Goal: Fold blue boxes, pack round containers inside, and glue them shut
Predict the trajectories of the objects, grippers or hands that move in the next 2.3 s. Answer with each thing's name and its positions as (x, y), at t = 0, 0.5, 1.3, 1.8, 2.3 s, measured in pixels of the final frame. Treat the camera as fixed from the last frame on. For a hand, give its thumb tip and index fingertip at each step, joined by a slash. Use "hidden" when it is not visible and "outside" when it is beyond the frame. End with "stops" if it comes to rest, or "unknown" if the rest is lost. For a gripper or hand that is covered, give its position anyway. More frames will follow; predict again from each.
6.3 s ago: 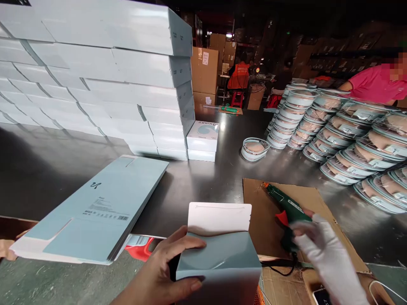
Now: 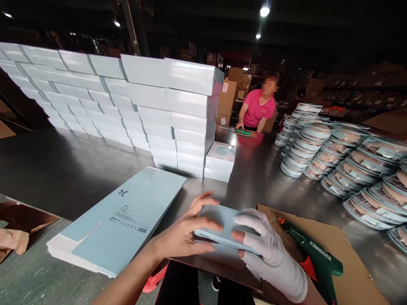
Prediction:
light blue cardboard box: (226, 235) (225, 185) (224, 145) stops
light blue cardboard box: (124, 216) (124, 216) (123, 214) (198, 269) (213, 235)
left hand: (215, 243)/(219, 233) (193, 216)/(187, 192) (118, 183)/(103, 190) unknown

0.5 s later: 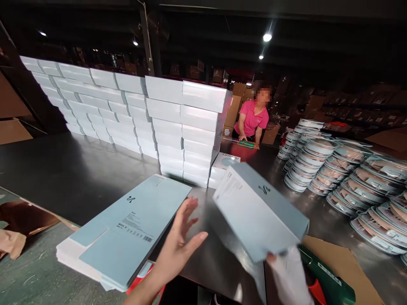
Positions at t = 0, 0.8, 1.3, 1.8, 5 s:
light blue cardboard box: (230, 197) (229, 157) stops
light blue cardboard box: (127, 227) (129, 222) (204, 284) (219, 248) outside
left hand: (200, 227)/(194, 202) (129, 190)/(113, 196) unknown

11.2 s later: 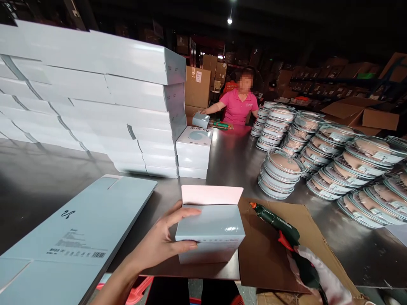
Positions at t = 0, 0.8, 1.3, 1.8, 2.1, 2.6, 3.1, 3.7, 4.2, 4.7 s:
light blue cardboard box: (210, 229) (220, 228) (216, 227) (210, 222) (208, 227) (208, 226) (200, 167) (195, 127) stops
light blue cardboard box: (70, 237) (70, 237) (70, 237) (70, 237) (70, 237) (70, 237) (70, 237) (86, 236) (152, 270) (184, 277)
green hot glue gun: (284, 233) (245, 230) (291, 231) (274, 226) stops
left hand: (192, 240)/(198, 215) (214, 232)/(215, 209) (204, 231)/(205, 209) (194, 240)/(201, 215) (192, 241)/(186, 210) (191, 237)/(197, 227) (146, 213)/(143, 195) (79, 202)/(51, 221) (97, 275)/(86, 272) unknown
right hand: (286, 249)/(286, 260) (236, 241)/(236, 244) (280, 238)/(264, 244) (266, 223)/(272, 199) (235, 238)/(229, 212) (229, 240)/(230, 213) unknown

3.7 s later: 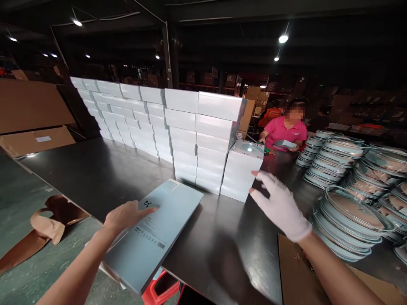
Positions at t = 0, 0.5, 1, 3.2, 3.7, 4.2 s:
light blue cardboard box: (153, 230) (213, 287) outside outside outside outside
green hot glue gun: (351, 301) (351, 301) (351, 301) hidden hidden (342, 294)
left hand: (155, 201)/(139, 210) (180, 271)/(174, 264) unknown
right hand: (254, 186)/(252, 175) (265, 278)/(269, 253) outside/(284, 277) unknown

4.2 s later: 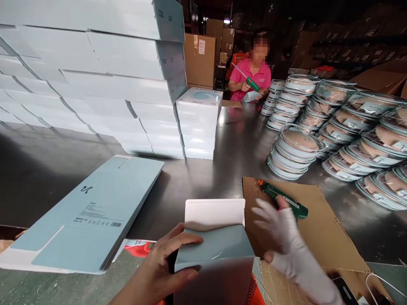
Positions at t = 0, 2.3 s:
light blue cardboard box: (213, 254) (217, 230)
round lidded container: (300, 141) (285, 222)
left hand: (192, 266)/(196, 241) (187, 233)/(204, 183)
right hand: (271, 241)/(279, 200) (267, 149)/(272, 160)

